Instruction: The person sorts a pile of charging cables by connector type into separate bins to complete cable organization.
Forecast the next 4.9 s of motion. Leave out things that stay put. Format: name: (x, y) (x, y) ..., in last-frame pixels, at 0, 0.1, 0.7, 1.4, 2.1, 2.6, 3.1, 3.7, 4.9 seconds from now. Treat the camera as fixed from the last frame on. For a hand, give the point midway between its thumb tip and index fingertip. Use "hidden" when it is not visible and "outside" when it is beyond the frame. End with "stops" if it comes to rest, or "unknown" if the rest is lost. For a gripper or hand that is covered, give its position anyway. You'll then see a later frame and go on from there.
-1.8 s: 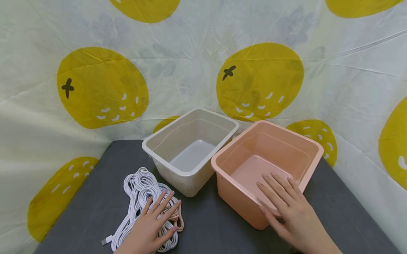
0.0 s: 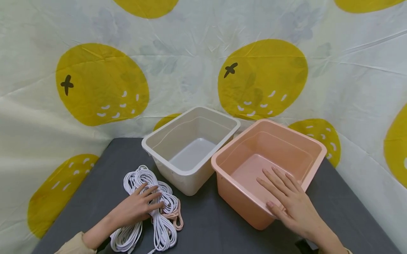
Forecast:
coiled white charging cable: (157, 215) (157, 215) (156, 212) (156, 204) (151, 193) (144, 180) (147, 153) (170, 127) (193, 108)
left hand: (160, 213) (160, 211) (157, 212) (155, 205) (151, 195) (142, 179) (145, 151) (169, 126) (193, 108)

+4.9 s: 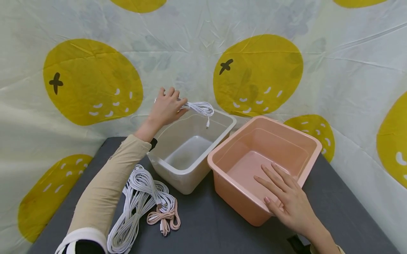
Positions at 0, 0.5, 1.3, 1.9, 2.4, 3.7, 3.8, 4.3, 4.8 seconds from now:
coiled white charging cable: (188, 106) (189, 156) stops
left hand: (188, 106) (189, 107) (178, 118) (158, 140) (147, 161) (152, 192) (152, 192) (155, 191) (158, 193)

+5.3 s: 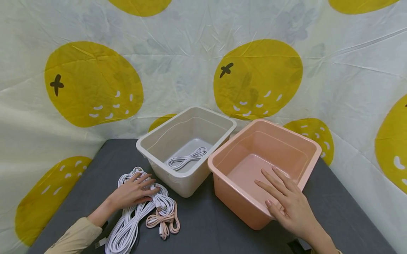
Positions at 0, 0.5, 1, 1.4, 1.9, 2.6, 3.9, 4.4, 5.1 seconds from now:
coiled white charging cable: (149, 190) (149, 189) (147, 187) (145, 186) (139, 184) (132, 177) (151, 137) (161, 124) (178, 117)
left hand: (159, 196) (158, 197) (152, 195) (149, 193) (142, 189) (130, 180) (160, 140) (170, 126) (188, 116)

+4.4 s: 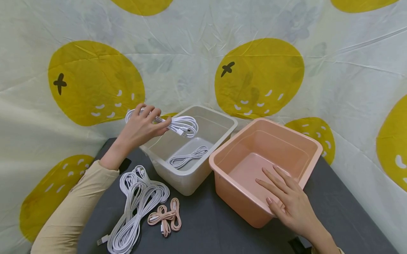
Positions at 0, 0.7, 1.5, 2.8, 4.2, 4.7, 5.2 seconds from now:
coiled white charging cable: (163, 122) (180, 115) (187, 113) (186, 160) stops
left hand: (171, 125) (189, 115) (195, 110) (182, 126) (150, 160) (141, 177) (139, 187)

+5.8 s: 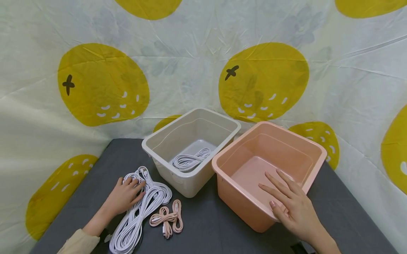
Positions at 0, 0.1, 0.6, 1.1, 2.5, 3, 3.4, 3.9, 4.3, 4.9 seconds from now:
coiled white charging cable: (130, 215) (130, 215) (129, 214) (126, 214) (129, 191) (134, 172) (138, 161) (144, 144) (154, 136) (170, 126)
left hand: (148, 189) (149, 189) (151, 189) (145, 190) (134, 168) (144, 153) (146, 138) (151, 118) (161, 108) (180, 100)

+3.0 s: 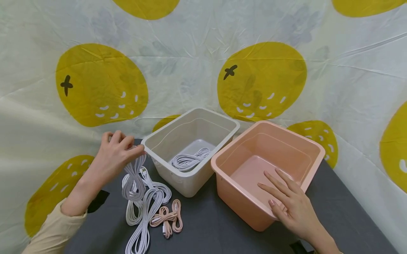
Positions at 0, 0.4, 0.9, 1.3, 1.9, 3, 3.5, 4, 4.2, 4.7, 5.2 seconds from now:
coiled white charging cable: (134, 171) (137, 161) (143, 143) (153, 135) (169, 126) (192, 153) stops
left hand: (143, 152) (145, 137) (150, 118) (160, 108) (179, 100) (194, 105) (191, 113) (188, 125) (186, 130) (176, 146) (162, 165)

